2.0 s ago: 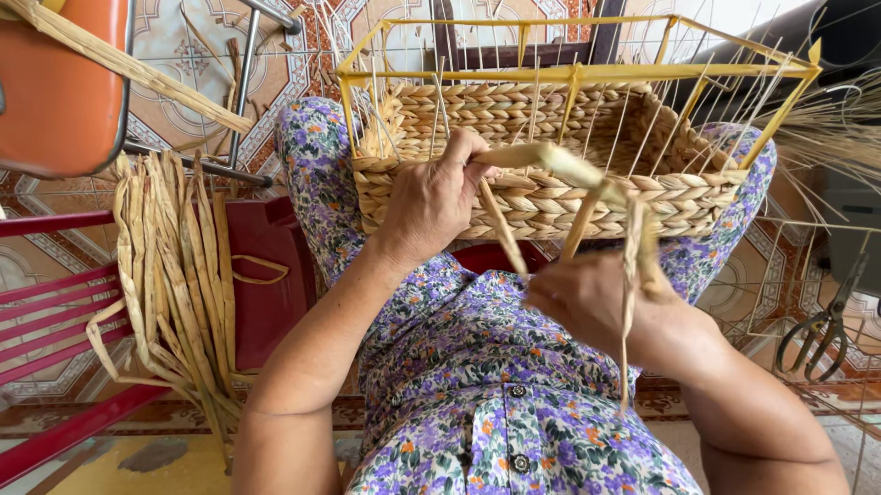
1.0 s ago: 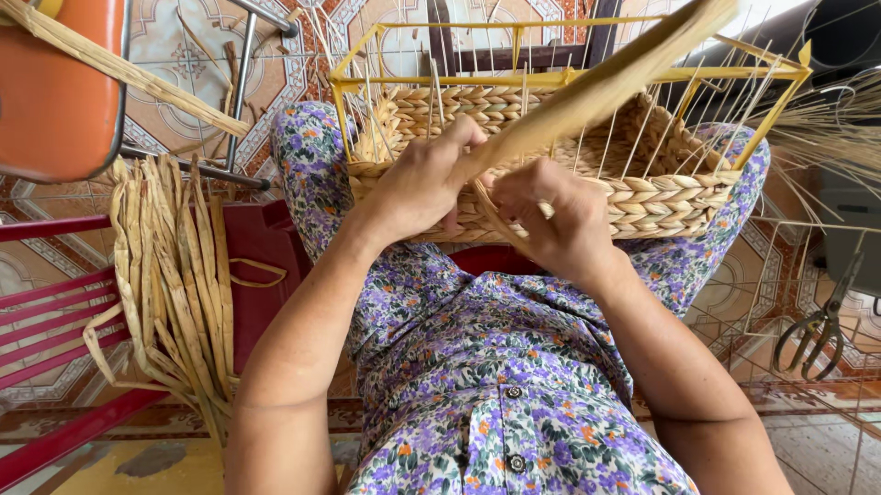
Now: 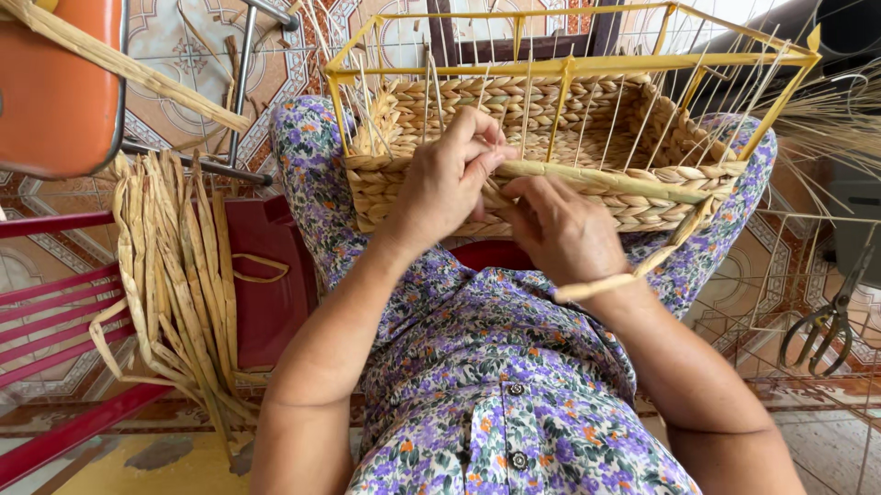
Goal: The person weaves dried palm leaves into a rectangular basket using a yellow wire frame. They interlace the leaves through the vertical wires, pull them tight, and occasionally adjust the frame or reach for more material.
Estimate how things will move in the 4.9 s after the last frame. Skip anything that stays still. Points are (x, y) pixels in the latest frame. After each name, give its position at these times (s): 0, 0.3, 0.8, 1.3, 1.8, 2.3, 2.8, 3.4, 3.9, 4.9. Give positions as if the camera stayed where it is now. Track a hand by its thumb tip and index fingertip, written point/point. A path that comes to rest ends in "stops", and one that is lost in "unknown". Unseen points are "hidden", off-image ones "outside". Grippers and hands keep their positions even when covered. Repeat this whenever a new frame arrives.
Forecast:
greenish-tan dried palm leaf strand: (633, 186) (567, 178) (539, 188) (569, 241) (577, 249) (579, 158) (643, 131) (638, 113) (633, 96) (638, 179)
tan dried palm leaf strand: (502, 203) (564, 161) (662, 208) (579, 167) (620, 167) (658, 287) (662, 178) (600, 266) (591, 290) (584, 256)
left hand: (504, 148)/(496, 138) (520, 164)/(512, 162) (507, 169)/(505, 152) (514, 159)/(527, 158) (496, 148)/(498, 130) (547, 171)/(544, 160) (537, 153)/(531, 144) (547, 174)/(537, 170) (534, 156)/(524, 151) (498, 141)/(507, 140)
right hand: (512, 209)/(516, 196) (582, 141)/(589, 130) (539, 149)/(547, 131) (568, 192)/(582, 150) (619, 197)/(631, 178) (603, 148)/(607, 157) (689, 138)/(688, 140) (652, 168)/(687, 115) (563, 148)/(560, 121) (695, 170)/(681, 164)

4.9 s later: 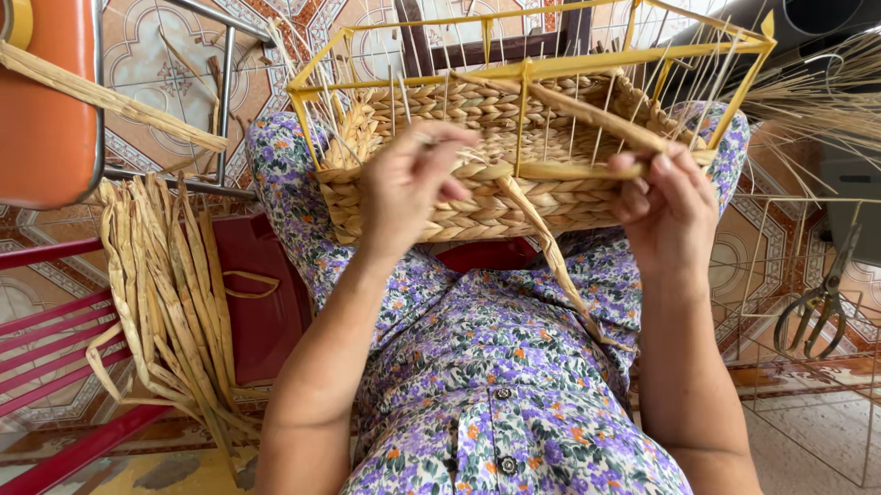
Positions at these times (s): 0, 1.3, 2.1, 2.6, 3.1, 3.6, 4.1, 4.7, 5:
woven basket with yellow wire frame: (515, 138) (524, 131) (522, 119) (523, 122) (525, 121) (514, 123) (523, 120) (519, 126) (523, 119)
greenish-tan dried palm leaf strand: (606, 169) (753, 178) (616, 241) (568, 195) (742, 94) (633, 151) (635, 167) (657, 160) (770, 156)
tan dried palm leaf strand: (551, 247) (693, 109) (736, 114) (664, 160) (739, 146) (614, 198) (628, 200) (657, 128) (655, 130)
left hand: (457, 140)/(467, 138) (544, 153)/(542, 155) (561, 141)/(567, 137) (548, 142)/(551, 145) (559, 153)/(566, 137) (579, 146)/(577, 144) (561, 138)/(558, 124) (609, 145)/(599, 149) (584, 153)/(594, 149)
right hand: (658, 156)/(644, 151) (591, 212)/(579, 197) (618, 172)/(627, 133) (590, 214)/(603, 189) (591, 146)/(596, 120) (634, 166)/(647, 134) (691, 170)/(715, 153) (709, 184)/(709, 173) (614, 116)/(613, 105)

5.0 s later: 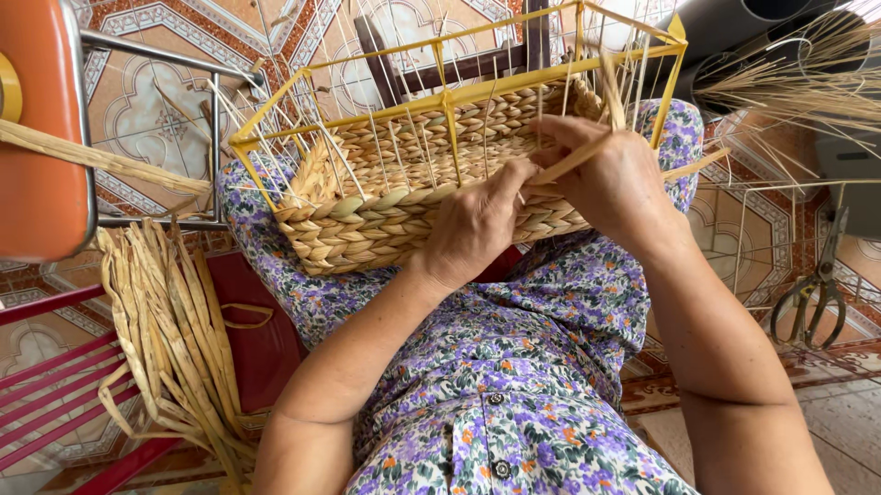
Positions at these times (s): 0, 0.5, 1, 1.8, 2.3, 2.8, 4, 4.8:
greenish-tan dried palm leaf strand: (681, 170) (560, 206) (573, 211) (640, 94) (637, 158) (609, 165) (629, 200) (597, 198)
tan dried palm leaf strand: (585, 151) (602, 135) (608, 176) (671, 154) (567, 191) (607, 212) (708, 106) (625, 158)
left hand: (517, 180)/(524, 176) (533, 166)/(533, 167) (534, 170)/(542, 167) (556, 167)/(543, 165) (553, 160)/(550, 161) (552, 153)/(557, 146) (572, 144)/(570, 150) (293, 184)/(299, 169)
right hand: (537, 146)/(535, 135) (562, 192)/(561, 162) (653, 183)/(675, 173) (588, 187)/(580, 172) (611, 193)/(589, 185) (646, 160)/(667, 152) (606, 151)/(603, 139) (722, 157)/(714, 166)

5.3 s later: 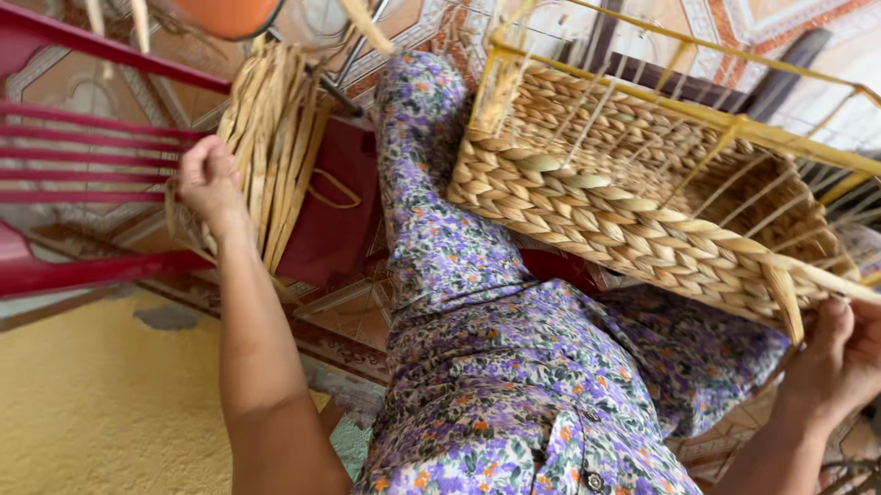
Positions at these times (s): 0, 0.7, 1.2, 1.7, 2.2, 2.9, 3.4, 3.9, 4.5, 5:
woven basket with yellow wire frame: (661, 186) (675, 188) (681, 180) (681, 180) (675, 177) (669, 174) (675, 173) (659, 170) (663, 169) (671, 169)
greenish-tan dried palm leaf strand: (785, 296) (785, 296) (785, 296) (785, 296) (786, 351) (772, 376) (819, 301) (834, 275) (819, 301) outside
tan dried palm leaf strand: (826, 279) (826, 279) (826, 279) (826, 279) (802, 287) outside (868, 304) outside (809, 322) (833, 322)
long dried palm leaf strand: hidden (245, 145) (584, 274) (694, 358) (825, 458) outside (811, 424) outside (871, 402) (853, 381)
left hand: (213, 117)/(209, 110) (249, 145)/(245, 136) (533, 282)/(540, 281) (729, 283)/(746, 269) (783, 276)/(793, 267) (782, 269)/(787, 256) (800, 285)/(810, 278) (779, 261)/(786, 260) (814, 271)/(818, 268) (815, 274)/(840, 256)
right hand: (842, 308)/(830, 309) (812, 329)/(812, 331) (716, 334)/(722, 302) unknown

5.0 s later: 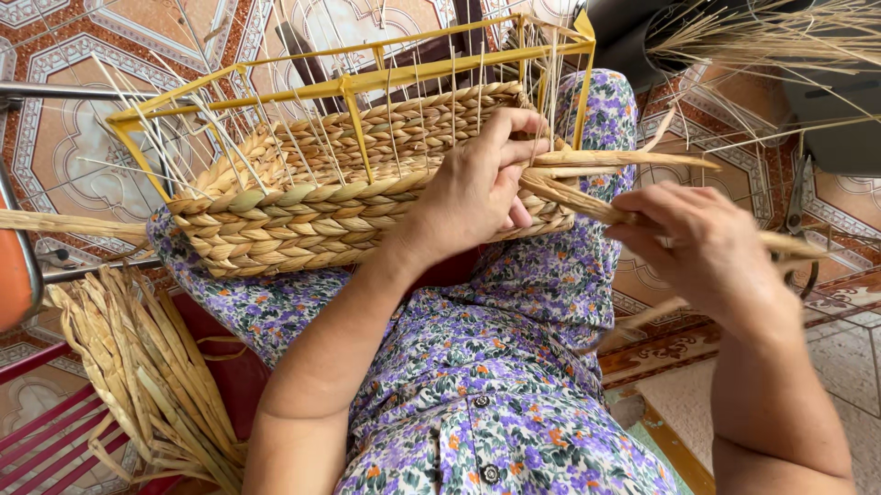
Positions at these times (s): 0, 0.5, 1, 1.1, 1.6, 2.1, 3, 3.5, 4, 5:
woven basket with yellow wire frame: (372, 159) (371, 159) (366, 161) (366, 158) (366, 163) (365, 162) (362, 159) (361, 161) (360, 158) (339, 149)
greenish-tan dried palm leaf strand: (619, 158) (575, 183) (583, 206) (591, 201) (622, 225) (608, 173) (584, 69) (645, 121) (628, 132) (637, 120)
tan dried palm leaf strand: (606, 170) (588, 213) (589, 235) (580, 227) (588, 259) (610, 183) (570, 77) (592, 108) (662, 120) (673, 98)
long dried palm leaf strand: (633, 220) (648, 69) (664, 74) (716, 75) (598, 167) (807, 213) (608, 191) (598, 194) (630, 207) (648, 50)
left hand: (530, 160)/(539, 129) (549, 150)/(538, 143) (545, 142)/(545, 146) (553, 143)/(555, 148) (546, 131)/(551, 133) (572, 173)/(573, 133) (564, 133)/(560, 135) (569, 142)/(565, 127) (556, 147)/(576, 131) (563, 86)/(553, 88)
right hand: (605, 227)/(616, 209) (577, 151)/(569, 132) (595, 155)/(590, 151) (592, 158)/(598, 136) (624, 172)/(629, 160) (614, 186)/(617, 163) (586, 128)/(582, 85) (603, 139)/(602, 118) (684, 156)/(655, 152) (610, 155)/(608, 129)

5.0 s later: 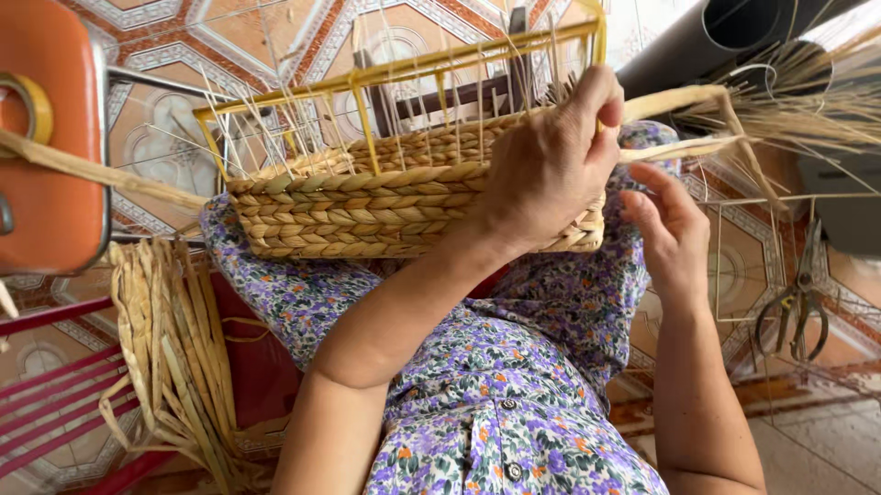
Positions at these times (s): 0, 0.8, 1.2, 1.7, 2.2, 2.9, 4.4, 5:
woven basket with yellow wire frame: (413, 151) (468, 225) (454, 241) (432, 257) (419, 258) (442, 234) (427, 242) (434, 236)
greenish-tan dried palm leaf strand: (674, 151) (388, 362) (401, 359) (376, 363) (373, 366) (416, 274) (413, 289) hidden
tan dried palm leaf strand: (702, 146) (548, 344) (477, 436) (440, 439) (427, 440) (429, 291) hidden hidden
long dried palm leaf strand: (688, 96) (528, 287) (541, 372) (540, 272) (422, 305) (570, 333) (404, 325) (401, 275)
left hand: (614, 119)/(607, 118) (343, 299)/(326, 276) (357, 303)/(342, 297) (334, 299)/(326, 297) (352, 304)/(358, 291) (384, 284)/(382, 275) (372, 284)/(369, 254) (393, 277)/(388, 264)
right hand: (642, 191)/(641, 170) (571, 294)/(610, 218) (516, 323)/(501, 324) (363, 304)/(352, 291) (459, 309)/(460, 277) (434, 297)/(414, 273) (428, 346)/(426, 319) (412, 280)/(417, 281)

